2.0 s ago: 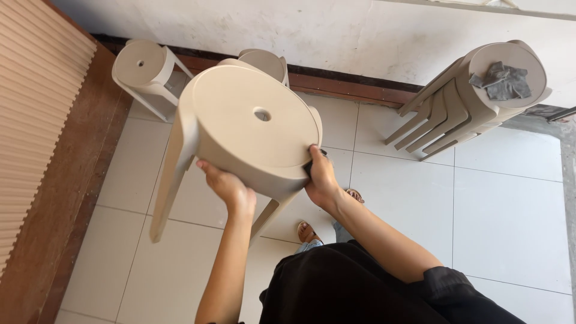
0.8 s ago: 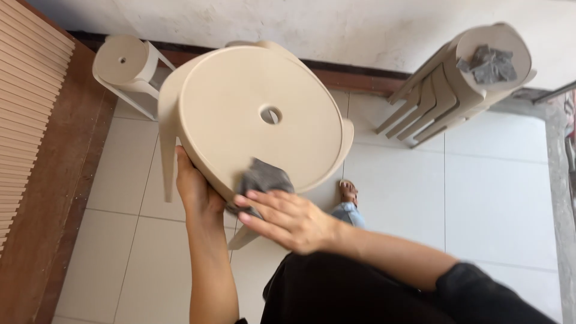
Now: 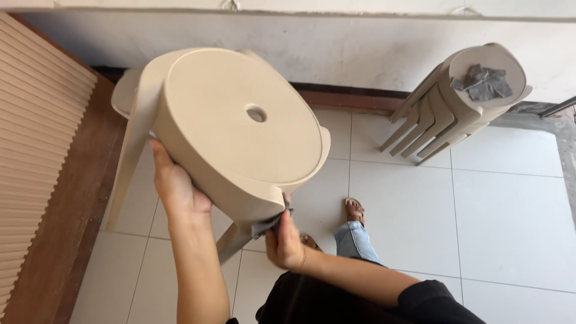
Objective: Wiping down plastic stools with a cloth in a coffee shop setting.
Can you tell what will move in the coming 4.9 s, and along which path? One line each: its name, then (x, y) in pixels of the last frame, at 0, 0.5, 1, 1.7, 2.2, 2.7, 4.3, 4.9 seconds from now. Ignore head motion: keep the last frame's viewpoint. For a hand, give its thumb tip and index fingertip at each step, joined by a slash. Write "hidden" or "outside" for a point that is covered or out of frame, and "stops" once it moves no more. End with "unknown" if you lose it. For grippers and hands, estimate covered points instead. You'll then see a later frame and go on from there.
beige plastic stool: (232, 135) (207, 123) (245, 149) (223, 171) (243, 190) (273, 187) (348, 118) (340, 109)
dark grey cloth: (268, 223) (319, 195) (297, 180) (322, 161) (292, 193) (314, 150) (475, 68) (475, 68)
light grey cloth: (483, 83) (483, 83) (483, 83) (483, 83) (483, 83) (483, 83) (493, 101) (352, 53)
left hand: (150, 142)/(175, 124) (136, 151)/(149, 135) (164, 168)/(193, 148) (156, 188)/(170, 178) (173, 185)/(201, 173) (218, 168)/(239, 164) (310, 115)/(316, 119) (284, 97)/(298, 94)
right hand: (272, 233)/(276, 217) (318, 207)/(319, 191) (308, 206)/(302, 202) (303, 156)/(321, 169) (296, 210)/(304, 202) (309, 168)/(313, 143) (510, 83)/(501, 86) (350, 75)/(350, 41)

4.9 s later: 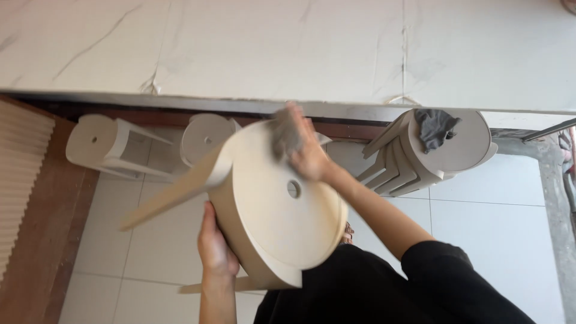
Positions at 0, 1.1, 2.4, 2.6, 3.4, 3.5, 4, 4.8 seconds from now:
beige plastic stool: (270, 202) (167, 292) (191, 278) (188, 279) (191, 282) (199, 272) (189, 250) (174, 258)
light grey cloth: (285, 135) outside outside outside outside outside outside (246, 247)
left hand: (205, 202)/(226, 188) (113, 296)/(144, 272) (128, 296)/(152, 268) (119, 291)/(150, 263) (114, 303)/(180, 249) (129, 301)/(184, 249) (134, 280)/(159, 251) (112, 313)/(140, 275)
right hand: (286, 156)/(284, 121) (222, 291)/(218, 251) (216, 251)/(218, 248) (242, 280)/(238, 264) outside (194, 319)/(197, 304) (260, 290)/(250, 295) (275, 181)/(266, 178)

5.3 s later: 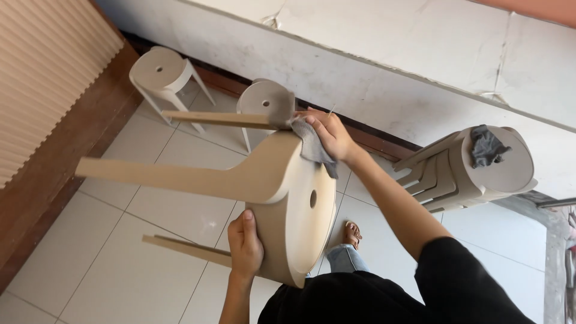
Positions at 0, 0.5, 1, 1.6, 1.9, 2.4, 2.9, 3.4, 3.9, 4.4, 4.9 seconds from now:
beige plastic stool: (275, 198) (269, 220) (274, 217) (280, 206) (274, 203) (254, 216) (245, 250) (292, 204) (312, 206) (282, 221) (265, 208)
light grey cloth: (312, 144) (293, 176) (318, 169) (319, 206) (296, 182) (273, 199) (328, 204) (306, 198) (392, 161) (304, 183) (309, 171)
left hand: (248, 216)/(263, 230) (261, 227)/(267, 238) (256, 235)/(264, 236) (261, 162)/(289, 166) (227, 178)/(246, 188) (218, 196)/(227, 197) (189, 222)/(198, 225) (257, 198)/(265, 193) (285, 184)/(296, 188) (255, 191)/(266, 193) (224, 208)/(251, 198)
right hand: (305, 126)/(288, 128) (282, 179)/(273, 172) (303, 167)/(291, 167) (282, 221)/(290, 216) (288, 211)/(290, 201) (277, 219)/(273, 183) (310, 184)/(300, 173) (294, 195)/(295, 186) (385, 171)/(381, 172) (311, 190)/(306, 185) (319, 191)/(316, 192)

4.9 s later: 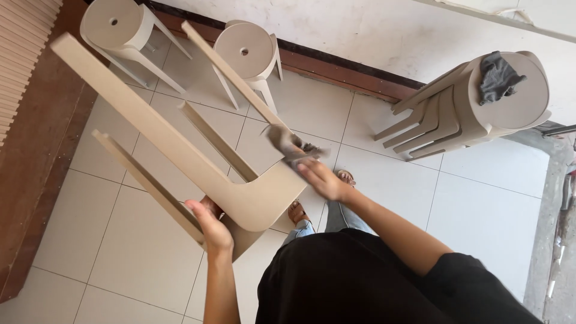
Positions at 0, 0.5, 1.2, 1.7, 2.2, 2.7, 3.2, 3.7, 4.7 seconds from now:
beige plastic stool: (239, 198) (234, 216) (263, 205) (293, 191) (307, 200) (327, 213) (287, 270) outside outside
dark grey cloth: (498, 77) (498, 77) (498, 77) (498, 77) (498, 77) (479, 120) (446, 163) (330, 152) outside
light grey cloth: (291, 147) (330, 155) (348, 181) (475, 150) (450, 118) (477, 154) (477, 154) (477, 154) hidden
left hand: (189, 206)/(224, 186) (172, 263)/(206, 236) (236, 217)/(240, 228) (261, 198)/(266, 198) unknown
right hand: (301, 172)/(298, 172) (342, 148)/(332, 146) (352, 166)/(348, 167) (495, 142)/(494, 142) (453, 121)/(459, 108) (484, 103)/(486, 110) (445, 137)/(447, 139) (327, 119)/(323, 126) outside/(164, 319)

